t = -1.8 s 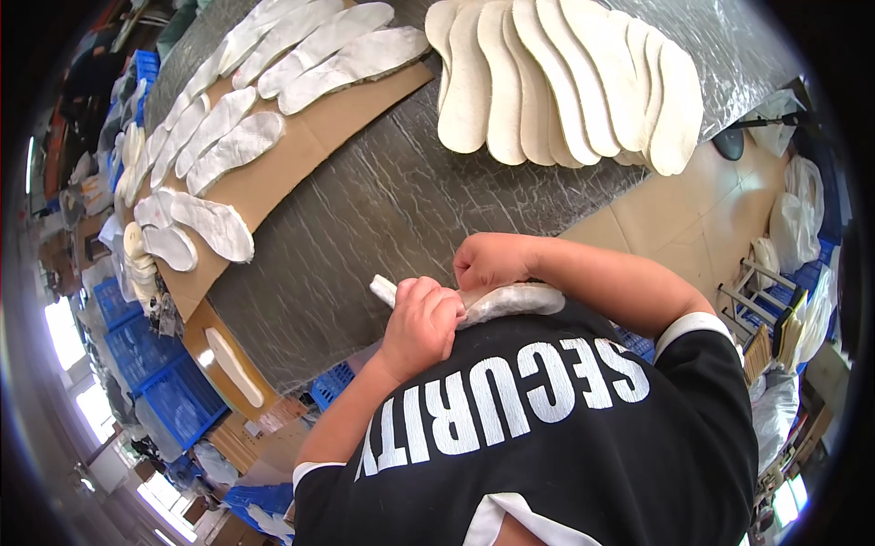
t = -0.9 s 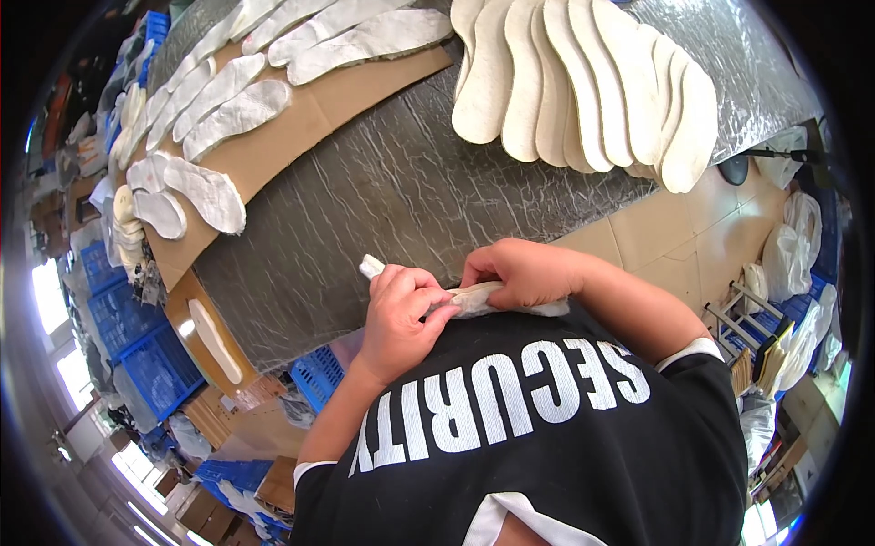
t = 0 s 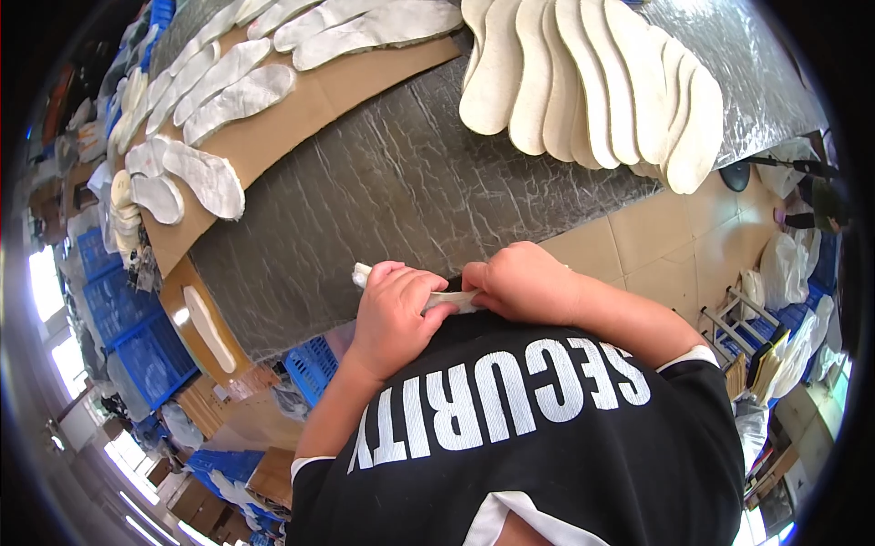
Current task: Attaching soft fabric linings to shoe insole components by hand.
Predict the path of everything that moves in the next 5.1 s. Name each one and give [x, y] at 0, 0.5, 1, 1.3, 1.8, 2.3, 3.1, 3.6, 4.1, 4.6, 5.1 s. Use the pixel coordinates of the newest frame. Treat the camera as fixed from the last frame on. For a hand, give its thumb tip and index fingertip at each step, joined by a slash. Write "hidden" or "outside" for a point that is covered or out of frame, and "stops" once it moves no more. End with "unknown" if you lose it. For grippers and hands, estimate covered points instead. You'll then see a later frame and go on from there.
cream insole with white fleece lining: [458, 300] [452, 288] [436, 258] [424, 252] [398, 245] [388, 210] [216, 300] [209, 319] [207, 334] stops
white fleece lining: [205, 177] [205, 177] [205, 177] [205, 177] [205, 177] [205, 177] [205, 177] [205, 177] [223, 171] [370, 223] [376, 226]
left hand: [447, 308]/[439, 296] [446, 297]/[445, 297] [427, 258]/[426, 253] [401, 254]/[397, 253] [369, 263]/[360, 253] [383, 275]/[362, 262] [254, 318]/[222, 332] [233, 331]/[215, 345] [272, 197]/[277, 196] [423, 198]/[432, 200] [572, 159]/[586, 116]
right hand: [476, 304]/[476, 290] [463, 296]/[475, 283] [450, 250]/[458, 239] [451, 241]/[462, 226] [440, 226]/[449, 212] [450, 226]/[443, 210] [451, 203]/[436, 165] [461, 204]/[447, 170] [322, 197]/[326, 184] [487, 192]/[484, 177] [603, 168]/[621, 113]

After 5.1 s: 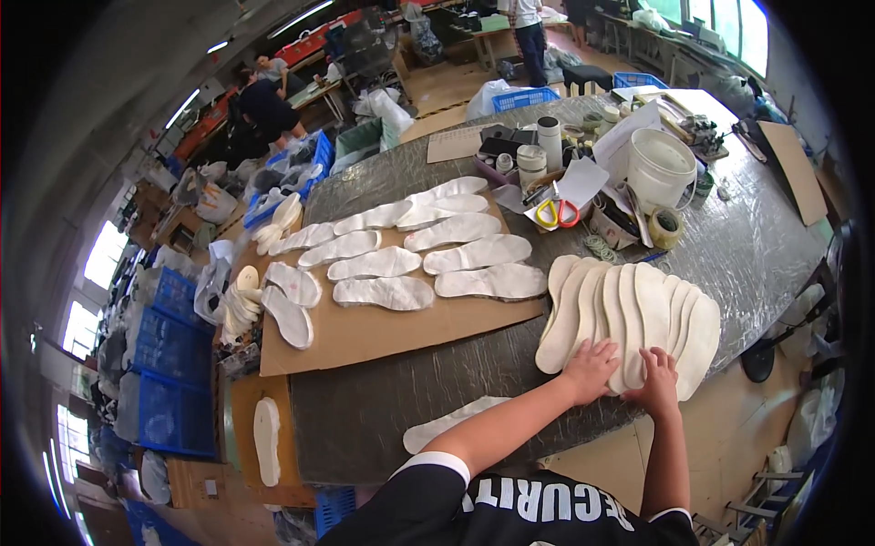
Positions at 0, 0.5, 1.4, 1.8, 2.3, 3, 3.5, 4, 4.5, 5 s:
white fleece lining: [455, 422] [455, 422] [455, 422] [455, 422] [509, 433] [508, 434] [507, 433] [510, 430] [480, 409] [475, 416]
cream felt insole marked 6: [655, 314] [668, 295] [473, 381] [492, 411] [494, 412] [495, 412] [495, 413] [493, 414] [487, 402] [475, 405]
left hand: [605, 390]/[618, 358] [598, 344]/[597, 335] [447, 413]/[444, 382] [463, 457]/[465, 415] [460, 456]/[466, 414] [463, 454]/[467, 412] [465, 453]/[467, 413] [466, 455]/[469, 414] [458, 451]/[454, 411] [438, 437]/[433, 434]
right hand: [627, 396]/[643, 352] [676, 328]/[677, 322] [532, 445]/[541, 420] [524, 447]/[521, 416] [522, 443]/[516, 418] [521, 440]/[514, 417] [520, 439]/[514, 416] [511, 440]/[524, 410] [495, 463]/[492, 406] [506, 467]/[503, 412]

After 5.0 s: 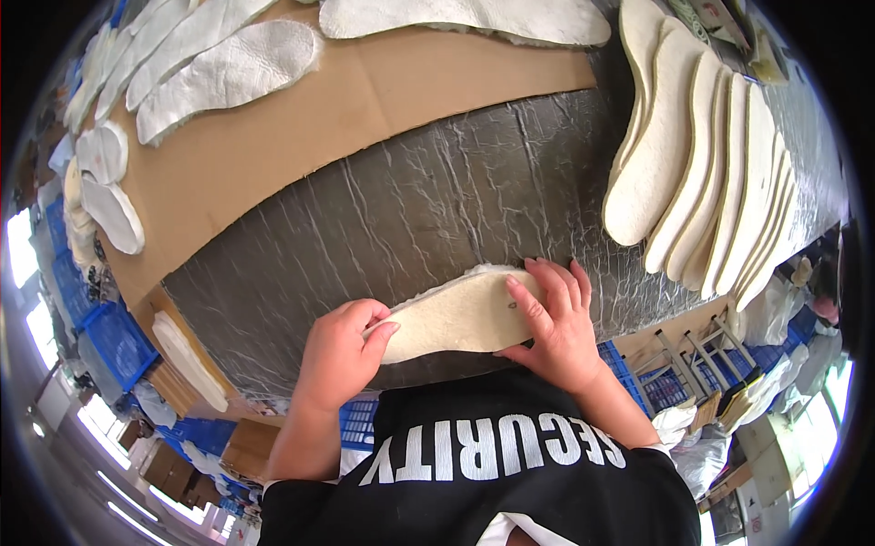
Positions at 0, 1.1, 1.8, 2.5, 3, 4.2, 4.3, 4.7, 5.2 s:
white fleece lining: [451, 283] [309, 332] [299, 352] [294, 351] [292, 356] [343, 360] [348, 363] [360, 369] [361, 381]
cream felt insole marked 6: [462, 315] [445, 308] [435, 310] [432, 306] [437, 306] [424, 337] [425, 339] [429, 346] [424, 352]
left hand: [392, 327]/[382, 318] [329, 302]/[339, 296] [358, 304]/[370, 301] [360, 308]/[375, 307] [355, 312]/[373, 316] [403, 360]/[387, 307] [403, 359]/[392, 314] [404, 360]/[396, 338] [407, 368]/[399, 354]
right hand: [506, 354]/[504, 281] [420, 343]/[374, 294] [429, 332]/[390, 283] [428, 333]/[388, 282] [428, 332]/[389, 282] [454, 341]/[443, 317] [454, 346]/[441, 323] [452, 360]/[445, 325] [443, 362]/[434, 341]

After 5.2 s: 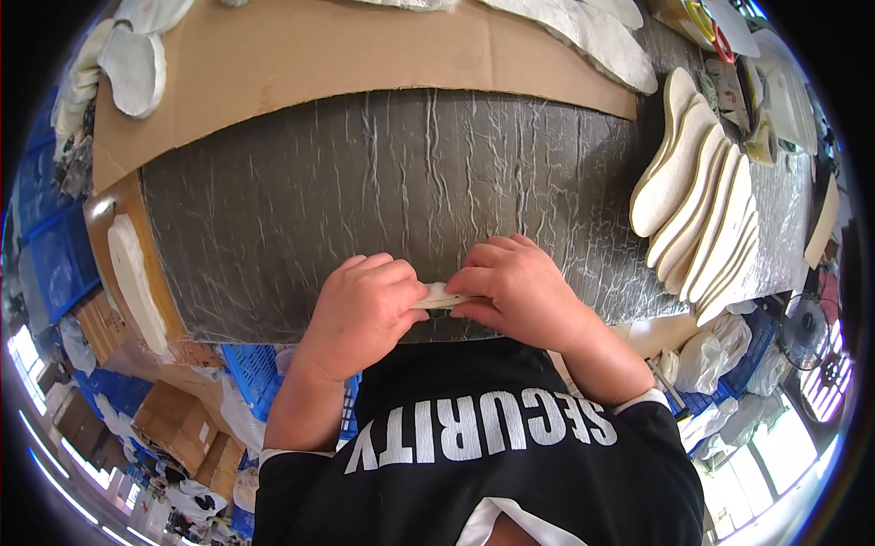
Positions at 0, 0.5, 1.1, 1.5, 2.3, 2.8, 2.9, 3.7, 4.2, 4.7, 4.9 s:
cream felt insole marked 6: [443, 302] [444, 308] [438, 303] [438, 302] [450, 300] [468, 315] [472, 325] [471, 334] stops
left hand: [418, 318]/[417, 299] [419, 325]/[419, 304] [399, 317]/[393, 283] [405, 316]/[397, 283] [419, 309]/[404, 294] [414, 308]/[407, 295] [421, 316]/[414, 302] [423, 342]/[419, 336] [418, 330]/[413, 321] stops
right hand: [461, 315]/[457, 292] [463, 318]/[462, 301] [475, 306]/[481, 290] [480, 301]/[487, 287] [487, 294]/[488, 276] [451, 296]/[443, 283] [452, 305]/[443, 293] [437, 321]/[439, 320] [437, 316]/[439, 316] [436, 317]/[436, 313] [443, 333]/[438, 321]

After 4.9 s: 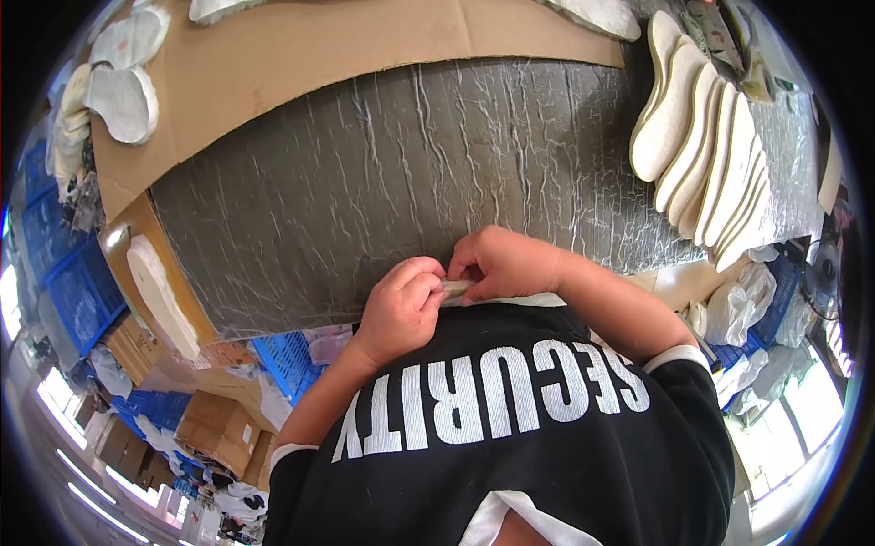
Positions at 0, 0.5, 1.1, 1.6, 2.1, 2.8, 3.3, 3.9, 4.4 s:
white fleece lining: hidden hidden hidden [499, 297] [471, 288] [466, 287] [484, 283] [511, 218] [533, 159]
cream felt insole marked 6: [485, 296] [471, 294] [490, 284] [504, 282] [486, 278] [470, 275] [489, 267] [508, 229] [493, 174]
left hand: [439, 294]/[434, 292] [435, 295]/[429, 292] [431, 269]/[412, 241] [458, 300]/[446, 267] [416, 272]/[411, 265] [438, 278]/[431, 267] [432, 279]/[427, 272] [467, 286]/[454, 220] [521, 230]/[449, 153]
right hand: [463, 298]/[457, 287] [463, 296]/[458, 284] [453, 259]/[458, 254] [435, 256]/[429, 271] [477, 302]/[457, 279] [491, 290]/[479, 281] [523, 283]/[518, 266] [541, 265]/[520, 251] [534, 189]/[508, 153]

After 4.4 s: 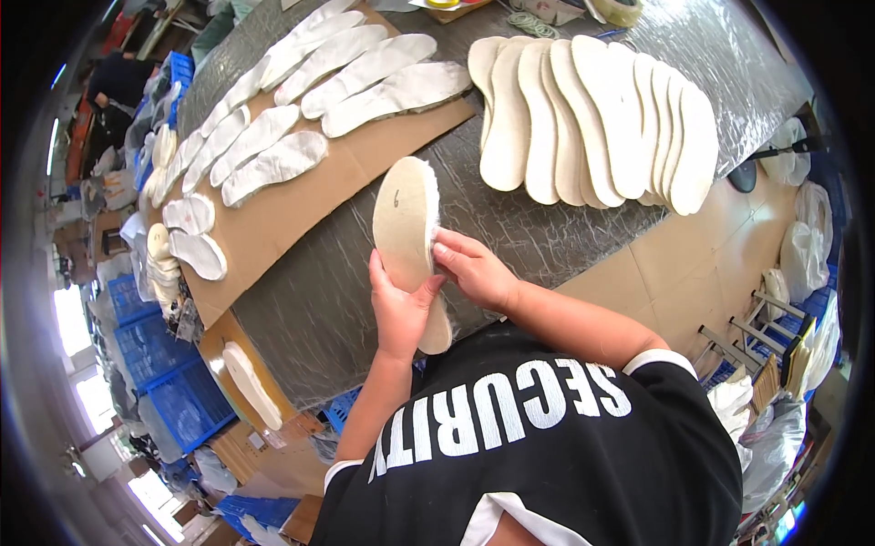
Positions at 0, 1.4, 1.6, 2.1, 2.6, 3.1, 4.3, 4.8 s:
white fleece lining: [433, 225] [417, 237] [404, 258] hidden hidden hidden hidden hidden
cream felt insole marked 6: [409, 248] [443, 249] [424, 268] [433, 274] [397, 286] [254, 372] [253, 386] [253, 386]
white fleece lining: [197, 254] [197, 254] [197, 254] [197, 254] [197, 254] [197, 254] [400, 302] [465, 290]
left hand: [442, 277]/[384, 246] [429, 311]/[415, 289] [407, 332]/[391, 314] [458, 310]/[409, 277] [424, 306]/[383, 284] [273, 391]/[252, 394] [460, 257]/[462, 255] [515, 213]/[514, 202]
right hand: [434, 245]/[418, 229] [461, 252]/[443, 245] [464, 285]/[458, 278] [412, 276]/[382, 253] [429, 205]/[410, 188] [473, 249]/[462, 237] [471, 241]/[466, 232] [608, 203]/[623, 178]

